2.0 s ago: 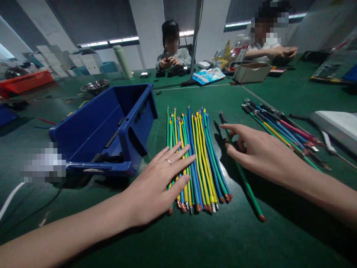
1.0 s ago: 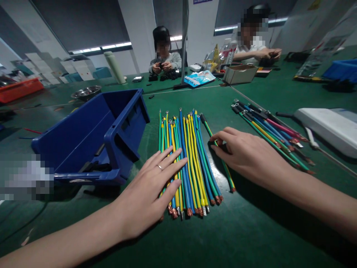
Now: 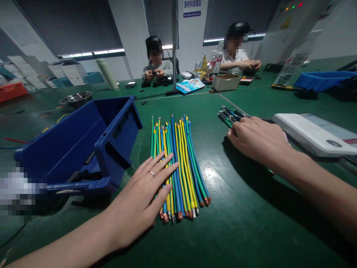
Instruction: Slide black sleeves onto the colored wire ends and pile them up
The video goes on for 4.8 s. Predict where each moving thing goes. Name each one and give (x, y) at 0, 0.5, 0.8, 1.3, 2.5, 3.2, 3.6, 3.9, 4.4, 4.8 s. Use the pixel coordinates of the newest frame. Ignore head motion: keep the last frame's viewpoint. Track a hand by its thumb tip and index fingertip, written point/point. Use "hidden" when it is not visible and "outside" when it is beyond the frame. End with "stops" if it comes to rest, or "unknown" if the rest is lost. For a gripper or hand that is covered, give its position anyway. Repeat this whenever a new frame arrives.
yellow wire with silver end: hidden hidden hidden hidden (188, 171) (188, 175) (188, 177) (191, 192) (202, 215) (207, 217)
right hand: (228, 131)/(235, 140) (218, 135)/(219, 135) (219, 133)/(221, 135) (188, 237)/(174, 159) (189, 212)/(179, 165) (188, 216)/(176, 170) (189, 212)/(176, 172) (188, 206)/(178, 183) (188, 201)/(184, 190) (192, 207)/(183, 183)

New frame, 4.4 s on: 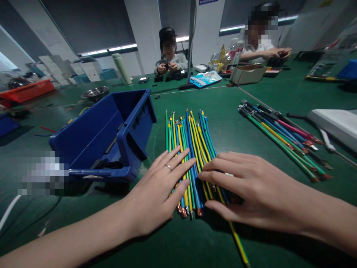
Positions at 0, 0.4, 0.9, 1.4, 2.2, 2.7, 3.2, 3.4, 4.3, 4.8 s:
green-yellow wire with ring terminal: hidden hidden hidden (216, 175) (263, 107) (230, 128) (232, 131) stops
yellow wire with silver end: (226, 214) (231, 218) (233, 218) (233, 215) (220, 184) (214, 166) (213, 168) (214, 170) stops
yellow-green wire with copper end: hidden hidden hidden (197, 155) (197, 155) (197, 155) (197, 157) (201, 171) (205, 198) (205, 202)
left hand: (189, 182)/(196, 161) (188, 182)/(197, 161) (188, 181)/(197, 161) (188, 182)/(197, 161) outside (224, 267)/(239, 233) (216, 252)/(231, 228) (213, 249)/(232, 231) (209, 240)/(232, 216) outside/(211, 185)
right hand: (208, 199)/(204, 186) (211, 205)/(202, 179) (216, 196)/(207, 189) (216, 177)/(204, 177) (254, 116)/(251, 119) (221, 146)/(223, 150) (217, 169)/(198, 160) (216, 166)/(199, 159) (214, 171)/(195, 154) (253, 240)/(207, 152)

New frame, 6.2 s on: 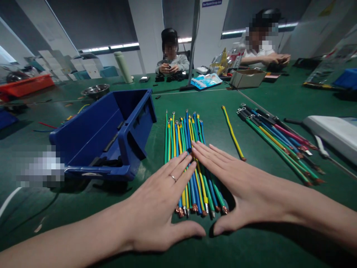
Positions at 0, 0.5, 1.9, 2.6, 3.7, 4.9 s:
green-yellow wire with ring terminal: (233, 134) (233, 134) (246, 154) (243, 161) (242, 143) (245, 148)
left hand: (206, 236)/(198, 164) (207, 228)/(198, 170) (206, 225)/(205, 174) (206, 225)/(205, 174) unknown
right hand: (215, 235)/(194, 152) (209, 222)/(191, 156) (231, 144)/(224, 131) (229, 147)/(223, 140) (232, 142)/(226, 137) (220, 147)/(220, 145)

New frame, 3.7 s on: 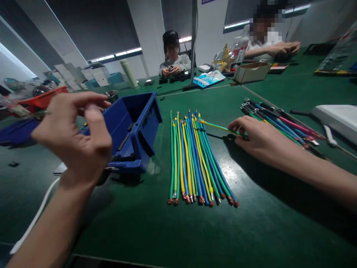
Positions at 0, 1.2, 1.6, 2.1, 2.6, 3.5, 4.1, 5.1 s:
green-yellow wire with ring terminal: (245, 136) (247, 140) (248, 139) (243, 142) (242, 143) (242, 144) (242, 146) (240, 144)
black sleeve: hidden hidden (180, 161) (183, 148) (179, 151) (178, 151) (184, 155) (191, 151)
right hand: (235, 137)/(229, 132) (222, 141)/(222, 140) (223, 137)/(223, 137) (221, 147)/(221, 147) (223, 149)/(224, 152) (222, 152)/(227, 152) (221, 153)/(224, 153) (219, 151)/(224, 151)

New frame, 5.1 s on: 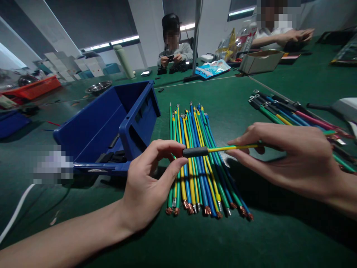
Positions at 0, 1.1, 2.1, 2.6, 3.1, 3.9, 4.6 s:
green-yellow wire with ring terminal: (262, 145) (260, 151) (257, 156) (255, 153) (256, 154) (257, 153) (259, 150)
black sleeve: (195, 152) (203, 162) (203, 162) (201, 160) (201, 160) (202, 161) (202, 156)
left hand: (183, 158)/(185, 148) (193, 171)/(194, 157) (190, 169)/(195, 160) (190, 168)/(192, 159) (191, 169)/(192, 159) (190, 169)/(192, 161) (194, 170)/(192, 157)
right hand: (230, 152)/(236, 152) (228, 160)/(233, 161) (228, 161)/(227, 165) (226, 161)/(228, 161) (228, 160)/(227, 159) (228, 159)/(229, 160) (229, 157)/(230, 156)

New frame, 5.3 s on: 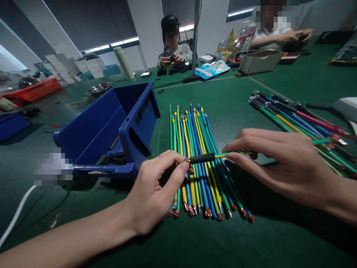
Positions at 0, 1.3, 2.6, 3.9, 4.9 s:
green-yellow wire with ring terminal: (258, 151) (256, 157) (251, 150) (255, 137) (246, 162)
black sleeve: (202, 158) (200, 162) (196, 157) (199, 127) (220, 116)
left hand: (186, 163)/(190, 175) (182, 163)/(189, 173) (183, 158)/(194, 149) (183, 159)/(191, 149) (188, 169)/(200, 154)
right hand: (230, 159)/(228, 158) (230, 162)/(224, 161) (229, 152)/(232, 158) (236, 138)/(234, 132) (230, 145)/(224, 135)

